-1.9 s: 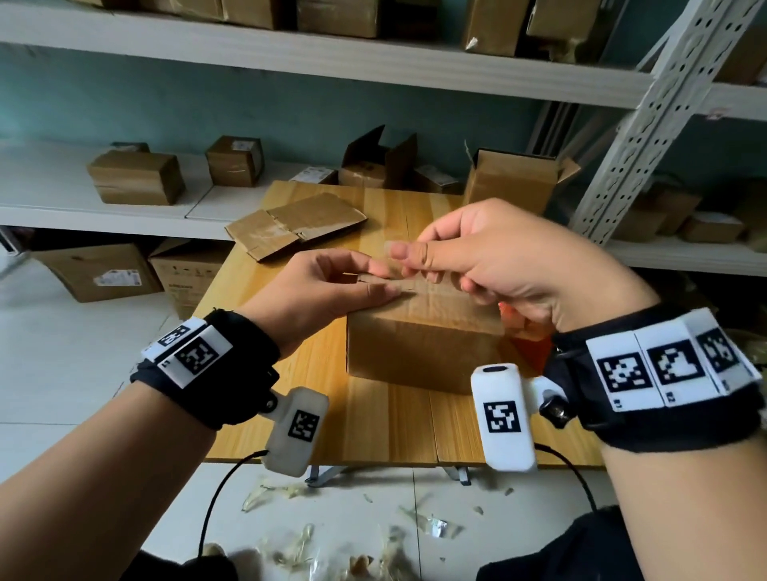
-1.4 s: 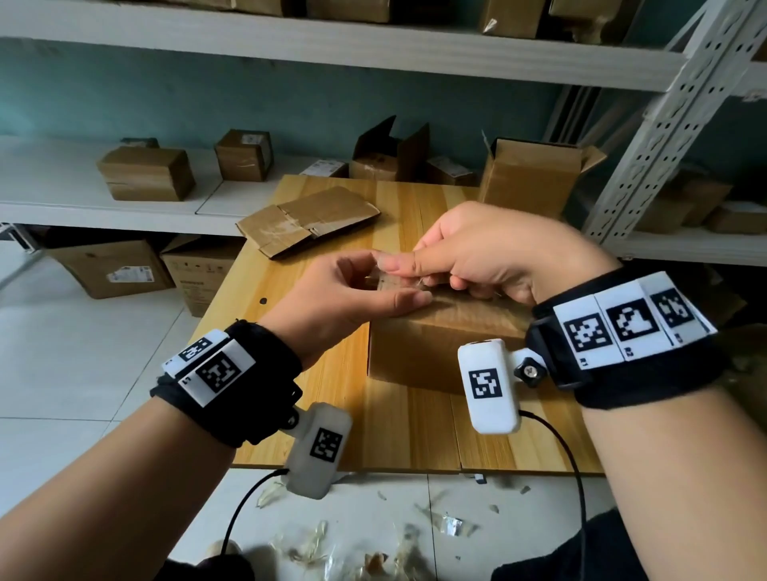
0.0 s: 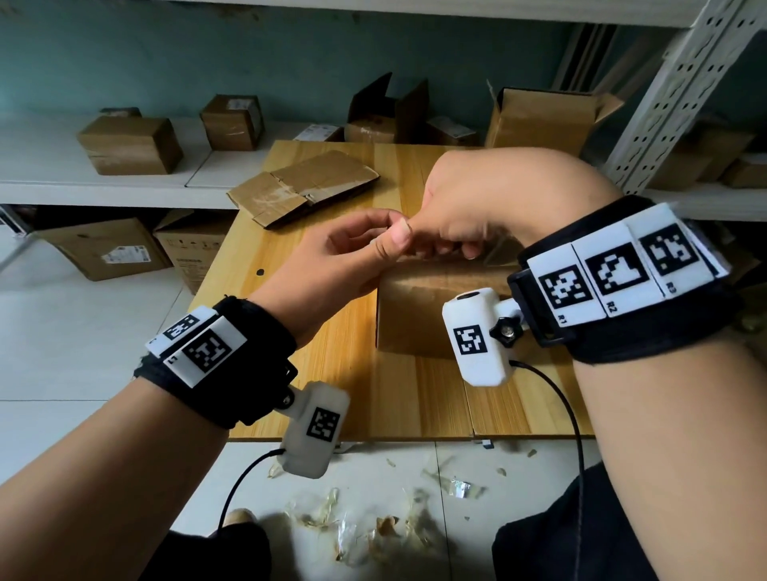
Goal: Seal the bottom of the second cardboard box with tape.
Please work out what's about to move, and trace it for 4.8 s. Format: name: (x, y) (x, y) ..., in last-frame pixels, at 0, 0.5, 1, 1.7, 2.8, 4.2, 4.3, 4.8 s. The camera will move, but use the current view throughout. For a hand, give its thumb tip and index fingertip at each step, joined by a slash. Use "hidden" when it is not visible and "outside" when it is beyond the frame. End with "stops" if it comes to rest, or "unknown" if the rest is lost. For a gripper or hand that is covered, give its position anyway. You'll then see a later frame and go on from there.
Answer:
small brown cardboard box: (437, 300) (441, 303) (456, 289) (466, 294) (459, 290) stops
strip of clear tape: (437, 249) (458, 253) (464, 239) (497, 213) (466, 210) (467, 214) (467, 213) (467, 206)
left hand: (422, 236)/(419, 230) (419, 259)/(412, 235) (404, 251)/(399, 222) (420, 226)/(413, 226) (415, 213)/(389, 261) (374, 223)/(385, 242) (376, 221)/(389, 243) (385, 224)/(391, 246)
right hand: (377, 233)/(433, 251) (371, 230)/(450, 254) (504, 230)/(544, 249) (580, 174)/(573, 185) (519, 140)/(527, 145) (548, 149)/(557, 165) (557, 148)/(562, 167) (571, 152)/(564, 166)

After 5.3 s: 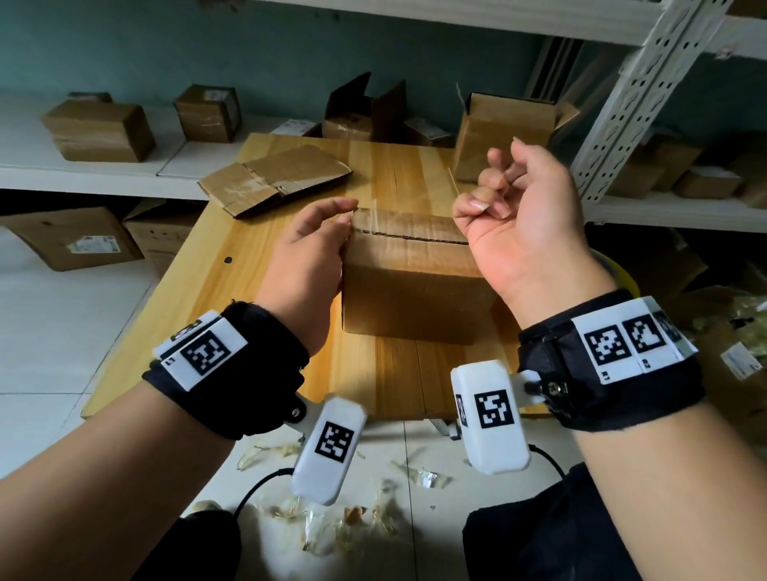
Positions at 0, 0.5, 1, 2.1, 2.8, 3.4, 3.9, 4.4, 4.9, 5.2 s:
small brown cardboard box: (416, 276) (377, 270) (379, 267) (368, 286) (385, 270) (385, 268) (383, 269) (383, 269) (385, 271) (395, 268)
strip of clear tape: (413, 204) (366, 200) (363, 184) (218, 133) (385, 175) (405, 217) (400, 220) (393, 226) (389, 226) (394, 229)
left hand: (344, 212)/(362, 203) (376, 225)/(346, 200) (368, 233)/(338, 205) (365, 230)/(350, 198) (370, 221)/(347, 210) (365, 228)/(338, 210) (371, 231)/(339, 208) (370, 238)/(341, 209) (374, 236)/(346, 207) (360, 217)/(374, 227)
right hand: (507, 150)/(493, 163) (451, 136)/(440, 152) (371, 130)/(387, 120) (223, 93)/(231, 59) (434, 121)/(460, 92) (455, 206)/(465, 215) (461, 209)/(469, 200) (465, 231)/(497, 210) (489, 236)/(477, 221) (454, 157)/(437, 203)

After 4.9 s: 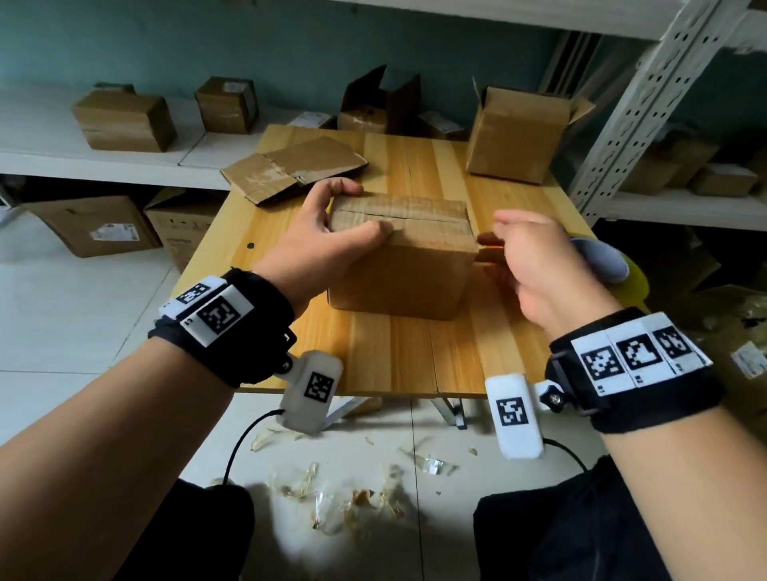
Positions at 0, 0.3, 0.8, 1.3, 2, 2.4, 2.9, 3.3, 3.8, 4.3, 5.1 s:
small brown cardboard box: (401, 255) (410, 254) (414, 232) (412, 231) (406, 230) (407, 230) (412, 214) (407, 188) (408, 166) (407, 198) (415, 190)
left hand: (392, 221)/(365, 194) (379, 202)/(391, 214) (404, 178)/(375, 188) (357, 169)/(358, 210) (372, 183)/(352, 186) (384, 168)/(384, 190) (359, 169)/(366, 190) (354, 165)/(342, 163) (336, 214)/(345, 166) (337, 214)/(346, 199) (344, 168)/(362, 169)
right hand: (502, 225)/(490, 210) (472, 145)/(451, 192) (434, 174)/(476, 177) (462, 179)/(451, 204) (464, 181)/(475, 173) (453, 179)/(456, 226) (471, 175)/(486, 236) (482, 154)/(461, 179) (459, 204)/(492, 150) (445, 204)/(458, 178) (456, 165)/(469, 176)

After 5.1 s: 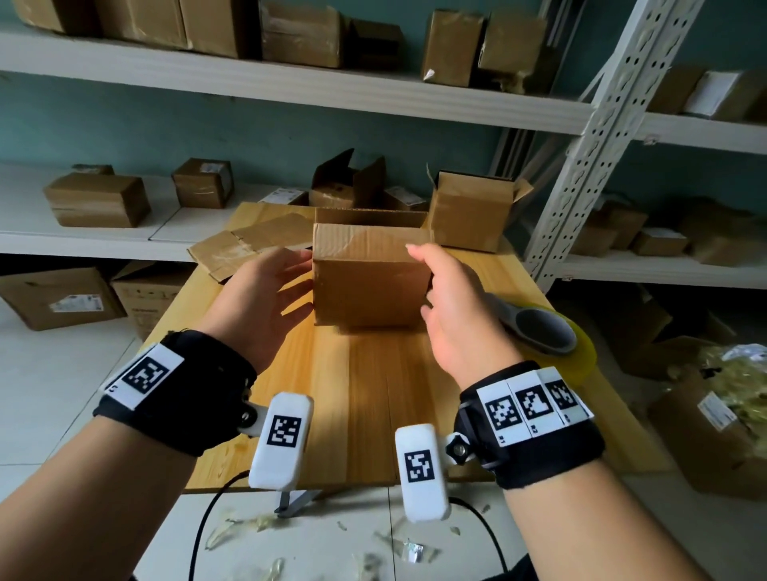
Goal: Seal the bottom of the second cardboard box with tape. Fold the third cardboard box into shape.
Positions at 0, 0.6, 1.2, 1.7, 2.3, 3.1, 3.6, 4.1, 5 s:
small brown cardboard box: (372, 271) (472, 207) (473, 231) (473, 231) (473, 231) (473, 231) (473, 231) (473, 231) (482, 219)
left hand: (301, 255)/(319, 254) (431, 183)/(440, 188) (448, 212)/(447, 219) (364, 211)/(369, 219) (194, 202)/(209, 206) (194, 231)/(206, 251) (183, 235)/(212, 255) (181, 242)/(209, 261) (227, 226)/(241, 245)
right hand: (407, 250)/(419, 259) (535, 177)/(523, 191) (537, 230)/(541, 230) (482, 210)/(470, 206) (324, 228)/(319, 224) (321, 225)/(331, 225) (319, 229)/(324, 236) (316, 241)/(329, 247) (418, 203)/(451, 200)

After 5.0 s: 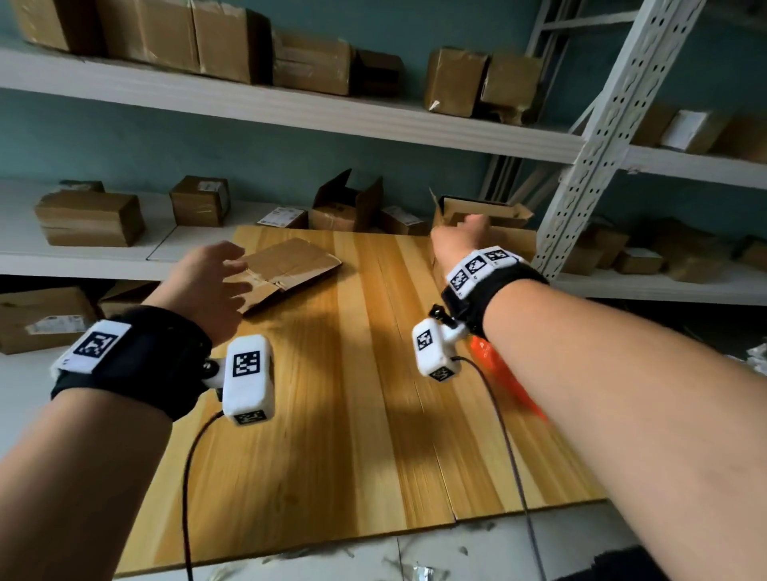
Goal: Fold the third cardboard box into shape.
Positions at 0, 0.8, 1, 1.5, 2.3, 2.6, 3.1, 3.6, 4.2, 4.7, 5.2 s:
small brown cardboard box: (491, 243) (417, 286) (374, 290) (384, 288) (368, 273) (370, 284) (382, 284) (390, 279) (435, 271) (413, 295) (404, 297)
left hand: (252, 252)/(265, 270) (317, 284)/(322, 306) (315, 267)/(333, 283) (323, 272)/(337, 277) (317, 282)/(345, 297) (344, 261)/(338, 273) (333, 270)/(340, 301) (321, 276)/(361, 290) (417, 256)/(381, 261) (377, 257)/(347, 291) (370, 246)/(345, 289)
right hand: (432, 227)/(460, 224) (392, 280)/(415, 252) (377, 266)/(394, 251) (409, 272)/(417, 257) (414, 284)/(433, 271) (426, 282)/(425, 274) (401, 291)/(416, 250) (389, 317)/(395, 277) (453, 268)/(469, 260) (447, 269)/(442, 285) (435, 283)/(436, 272)

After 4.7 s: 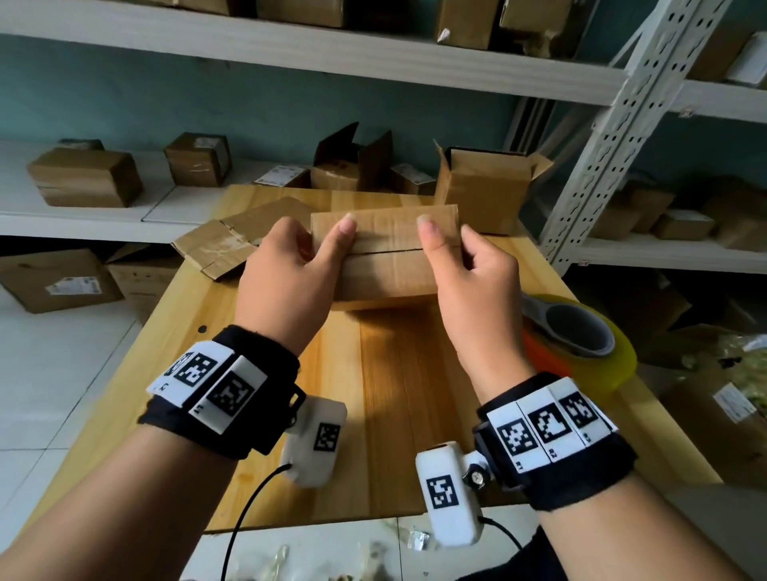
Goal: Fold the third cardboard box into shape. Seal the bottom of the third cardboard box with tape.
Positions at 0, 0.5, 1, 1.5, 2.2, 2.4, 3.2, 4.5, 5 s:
small brown cardboard box: (383, 256) (375, 258) (370, 251) (368, 254) (371, 271) stops
orange tape dispenser with tape roll: (569, 343) (569, 343) (569, 343) (569, 343) (557, 353) (555, 354) (488, 366) (469, 385) (472, 391)
left hand: (349, 211)/(320, 252) (337, 198)/(320, 250) (323, 222)/(315, 241) (357, 251)/(359, 264) (402, 274)/(417, 286) (403, 283)/(417, 297) (391, 268)/(400, 300) (395, 307)/(405, 309) (384, 292)/(393, 304)
right hand: (433, 227)/(427, 246) (420, 244)/(427, 231) (419, 257)/(446, 238) (405, 284)/(422, 260) (494, 305)/(516, 302) (493, 339)/(545, 314) (454, 309)/(468, 279) (443, 338)/(454, 292) (443, 350)/(447, 301)

